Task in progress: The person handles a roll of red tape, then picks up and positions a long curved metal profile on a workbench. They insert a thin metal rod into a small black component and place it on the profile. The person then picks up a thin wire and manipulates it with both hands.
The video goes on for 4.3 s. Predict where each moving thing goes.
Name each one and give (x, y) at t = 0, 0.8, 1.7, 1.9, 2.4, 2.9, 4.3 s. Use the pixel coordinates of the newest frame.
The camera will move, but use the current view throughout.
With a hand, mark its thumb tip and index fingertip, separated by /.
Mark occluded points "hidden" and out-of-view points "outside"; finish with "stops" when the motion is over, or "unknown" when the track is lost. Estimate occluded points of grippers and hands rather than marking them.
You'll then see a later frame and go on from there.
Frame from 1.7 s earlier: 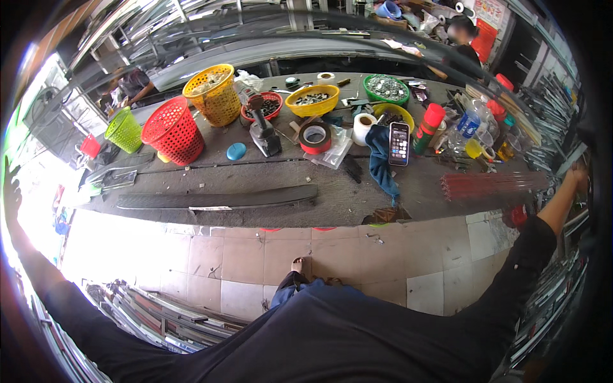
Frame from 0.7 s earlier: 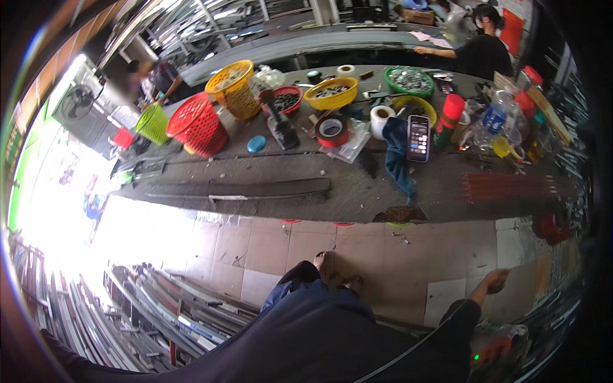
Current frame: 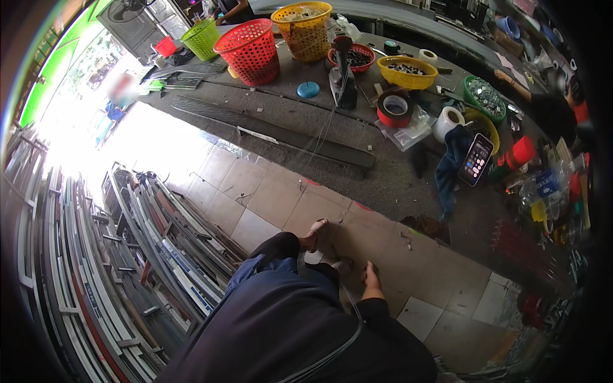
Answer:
bundle of thin grey wires: (356, 330) (143, 164) (265, 138) (288, 72) (328, 91) (325, 108) (306, 115)
left hand: (42, 96)/(46, 94) (109, 86)/(115, 89) (225, 139)/(215, 147) (242, 71)/(237, 80) (296, 73)/(291, 78) (247, 124)/(250, 117) (290, 143)/(301, 152)
right hand: (370, 259)/(363, 267) (387, 243)/(384, 244) (278, 125)/(280, 131) (297, 64)/(302, 73) (330, 86)/(341, 91) (312, 143)/(320, 141) (284, 186)/(286, 192)

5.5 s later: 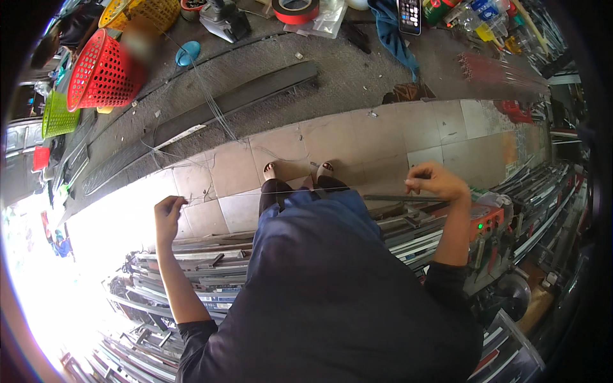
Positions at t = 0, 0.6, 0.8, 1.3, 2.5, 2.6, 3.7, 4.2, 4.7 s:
single thin grey wire: (292, 191) (338, 186) (337, 179) (333, 172) (314, 111) (305, 114) (291, 121) (300, 119) (301, 124)
small black plastic component: hidden hidden hidden hidden (288, 100) (282, 103) (280, 110) (293, 117) (297, 120)
left hand: (181, 198)/(185, 203) (332, 193)/(330, 185) (294, 189)/(294, 191) (325, 178)/(327, 174) (279, 109)/(295, 94) (272, 113)/(289, 98) (267, 118)/(285, 111) (286, 125)/(295, 112) (291, 129)/(298, 116)
right hand: (404, 183)/(407, 191) (340, 187)/(347, 189) (377, 171)/(380, 181) (331, 150)/(316, 163) (326, 119)/(331, 135) (319, 124)/(327, 139) (297, 122)/(306, 144) (300, 114)/(305, 129) (299, 125)/(308, 131)

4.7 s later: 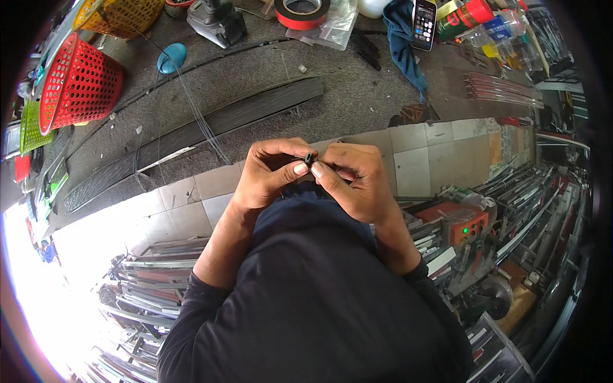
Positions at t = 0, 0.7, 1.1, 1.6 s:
single thin grey wire: (314, 165) (315, 169) (310, 119) (305, 115)
small black plastic component: (309, 159) (303, 132) (301, 122) (299, 121)
left hand: (302, 169)/(311, 154) (311, 146)/(316, 133) (301, 131)/(294, 126) (300, 130)/(294, 125)
right hand: (313, 168)/(321, 172) (322, 144)/(315, 145) (316, 119)/(322, 118) (310, 115)/(316, 111)

